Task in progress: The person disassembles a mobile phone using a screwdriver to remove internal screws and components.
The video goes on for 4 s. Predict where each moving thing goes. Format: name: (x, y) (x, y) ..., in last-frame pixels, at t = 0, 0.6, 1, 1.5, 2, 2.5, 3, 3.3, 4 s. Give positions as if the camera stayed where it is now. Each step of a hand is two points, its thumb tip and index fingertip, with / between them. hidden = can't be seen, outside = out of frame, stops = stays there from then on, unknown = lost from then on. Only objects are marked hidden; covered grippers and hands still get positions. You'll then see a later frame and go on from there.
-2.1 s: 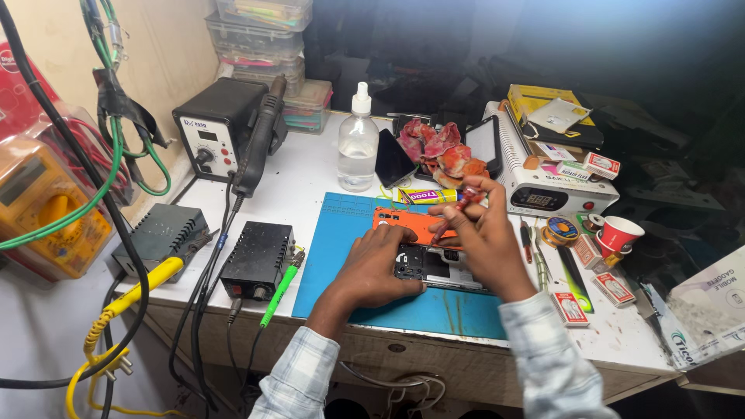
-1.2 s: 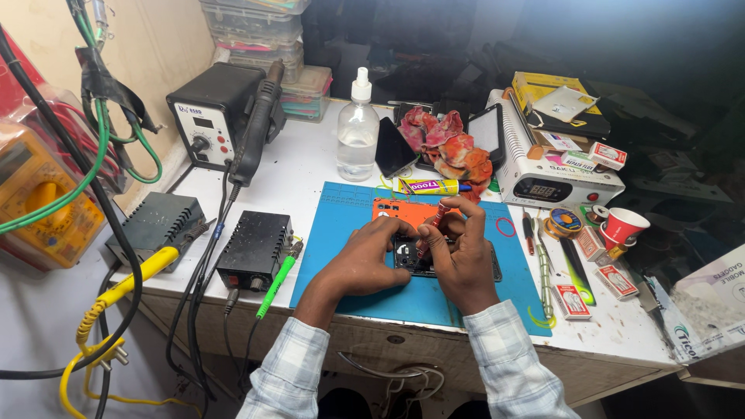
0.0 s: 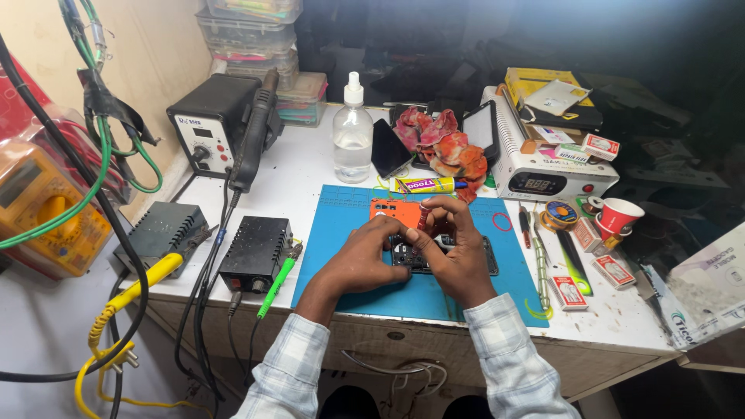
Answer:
red precision screwdriver: (420, 226) (420, 225) (419, 224) (415, 228) (414, 228) (418, 223) (426, 224) (428, 210) (416, 243)
opened black smartphone: (445, 256) (444, 255) (445, 254) (444, 254) (444, 255) (445, 255) (440, 254) (439, 253) (422, 259)
left hand: (405, 275)/(409, 238) (411, 272)/(408, 259) (413, 271)/(408, 260) (414, 271)/(408, 257) (413, 270)/(407, 260) (411, 279)/(406, 252) (394, 265)/(406, 244) (392, 263)/(404, 245) (403, 271)/(404, 244)
right hand: (410, 232)/(425, 204) (419, 226)/(427, 200) (416, 228)/(426, 199) (420, 229)/(419, 200) (420, 228)/(419, 202) (413, 231)/(422, 198) (419, 233)/(440, 193) (433, 217)/(424, 199) (410, 259)/(413, 249)

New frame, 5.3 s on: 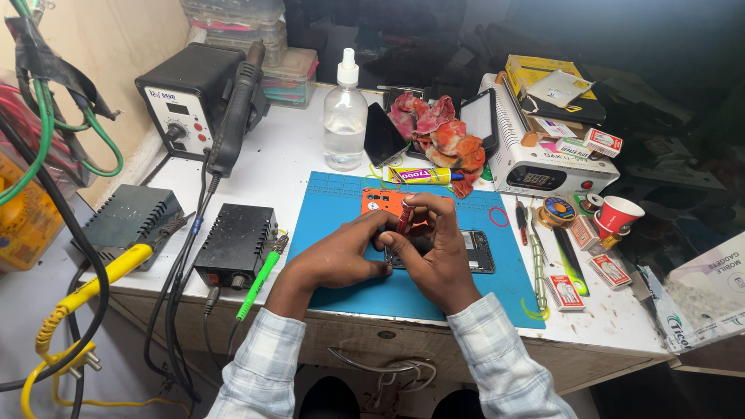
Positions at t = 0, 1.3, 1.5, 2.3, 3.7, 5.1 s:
red precision screwdriver: (403, 225) (403, 223) (402, 227) (407, 210) (386, 256) (445, 214)
left hand: (392, 274)/(400, 233) (391, 275)/(401, 238) (392, 274)/(403, 236) (374, 252)/(395, 238) (367, 247)/(391, 237) (387, 244)/(393, 236)
right hand: (387, 239)/(411, 202) (394, 231)/(409, 195) (413, 221)/(413, 198) (407, 229)/(406, 218) (400, 270)/(404, 257) (435, 248)/(445, 214)

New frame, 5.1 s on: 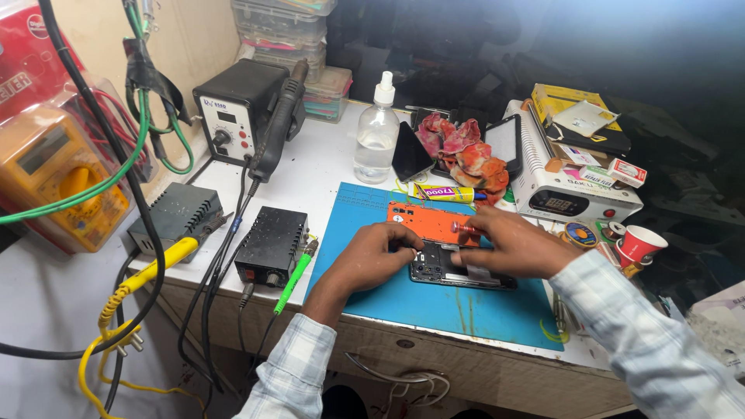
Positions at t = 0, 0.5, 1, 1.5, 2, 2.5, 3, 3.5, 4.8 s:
red precision screwdriver: (468, 230) (489, 233) (512, 209) (504, 215) (524, 208) (497, 243) (493, 250) (548, 211) (550, 241)
opened black smartphone: (461, 267) (464, 268) (477, 229) (475, 215) (482, 206) (467, 277) (459, 283) (457, 285) (457, 278)
left hand: (412, 255)/(417, 248) (414, 249)/(414, 239) (405, 227)/(402, 215) (395, 245)/(391, 193) (394, 246)/(391, 196) (410, 232)/(416, 229) (410, 229)/(409, 239) (410, 230)/(412, 234) (434, 309)/(433, 251)
right hand: (457, 262)/(468, 231) (486, 297)/(491, 234) (495, 236)/(505, 219) (512, 223)/(510, 218) (505, 216)/(525, 209) (483, 260)/(483, 261) (471, 266)/(479, 259) (547, 211)/(540, 206) (540, 232)/(579, 223)

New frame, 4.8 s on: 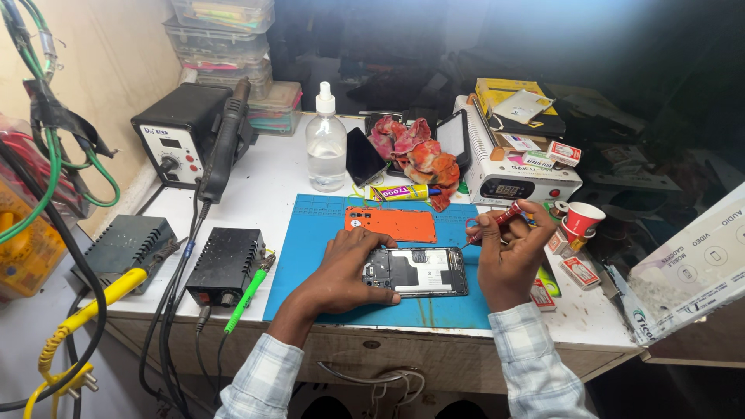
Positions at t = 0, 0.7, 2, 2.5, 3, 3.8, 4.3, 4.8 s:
red precision screwdriver: (494, 225) (470, 223) (467, 227) (471, 224) (470, 223) (482, 189) (459, 245) (447, 250)
right hand: (484, 218)/(517, 204) (466, 221)/(482, 201) (468, 221)/(478, 199) (463, 223)/(483, 202) (482, 217)/(487, 201) (473, 198)/(471, 192) (453, 256)/(451, 244) (450, 257)/(462, 249)

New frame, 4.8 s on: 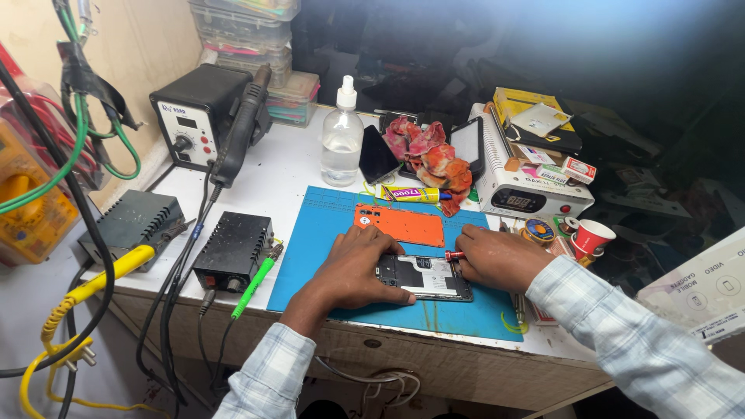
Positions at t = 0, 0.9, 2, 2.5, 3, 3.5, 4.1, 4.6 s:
red precision screwdriver: (459, 256) (438, 192) (485, 238) (480, 234) (478, 234) (478, 240) stops
left hand: (409, 307)/(396, 257) (406, 307)/(395, 258) (410, 305)/(398, 257) (411, 305)/(399, 257) (412, 306)/(399, 257) (417, 274)/(402, 243) (434, 264)/(428, 260) (437, 258)/(433, 255)
right hand: (462, 263)/(473, 256) (442, 196)/(442, 194) (473, 235)/(503, 213) (464, 243)/(490, 212) (474, 240)/(486, 213) (472, 236)/(493, 215) (487, 235)/(498, 218) (490, 235)/(500, 218)

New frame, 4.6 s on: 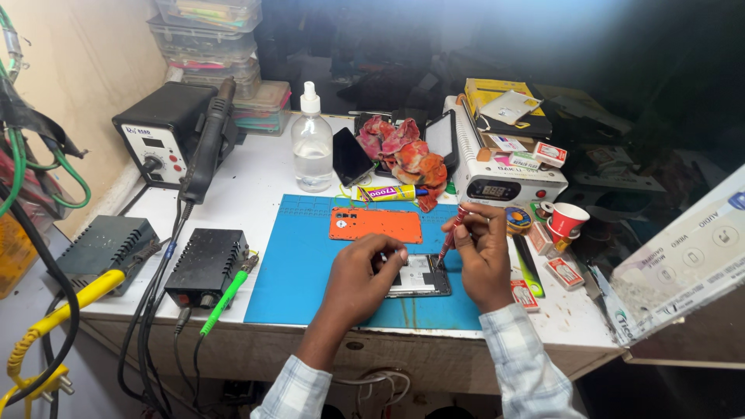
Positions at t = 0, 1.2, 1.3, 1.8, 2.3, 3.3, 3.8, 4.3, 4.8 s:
red precision screwdriver: (452, 234) (444, 235) (444, 237) (451, 241) (445, 220) (427, 257) (422, 236) (432, 261) (407, 205)
left hand: (405, 254)/(401, 252) outside outside (409, 280)/(385, 242) (407, 303)/(385, 250) stops
right hand: (456, 227)/(465, 209) (442, 202)/(458, 196) (435, 210)/(455, 202) (450, 232)/(464, 211) (440, 235)/(441, 223) (436, 269)/(442, 257) (429, 254)/(431, 242) (438, 269)/(437, 259) (410, 215)/(406, 203)

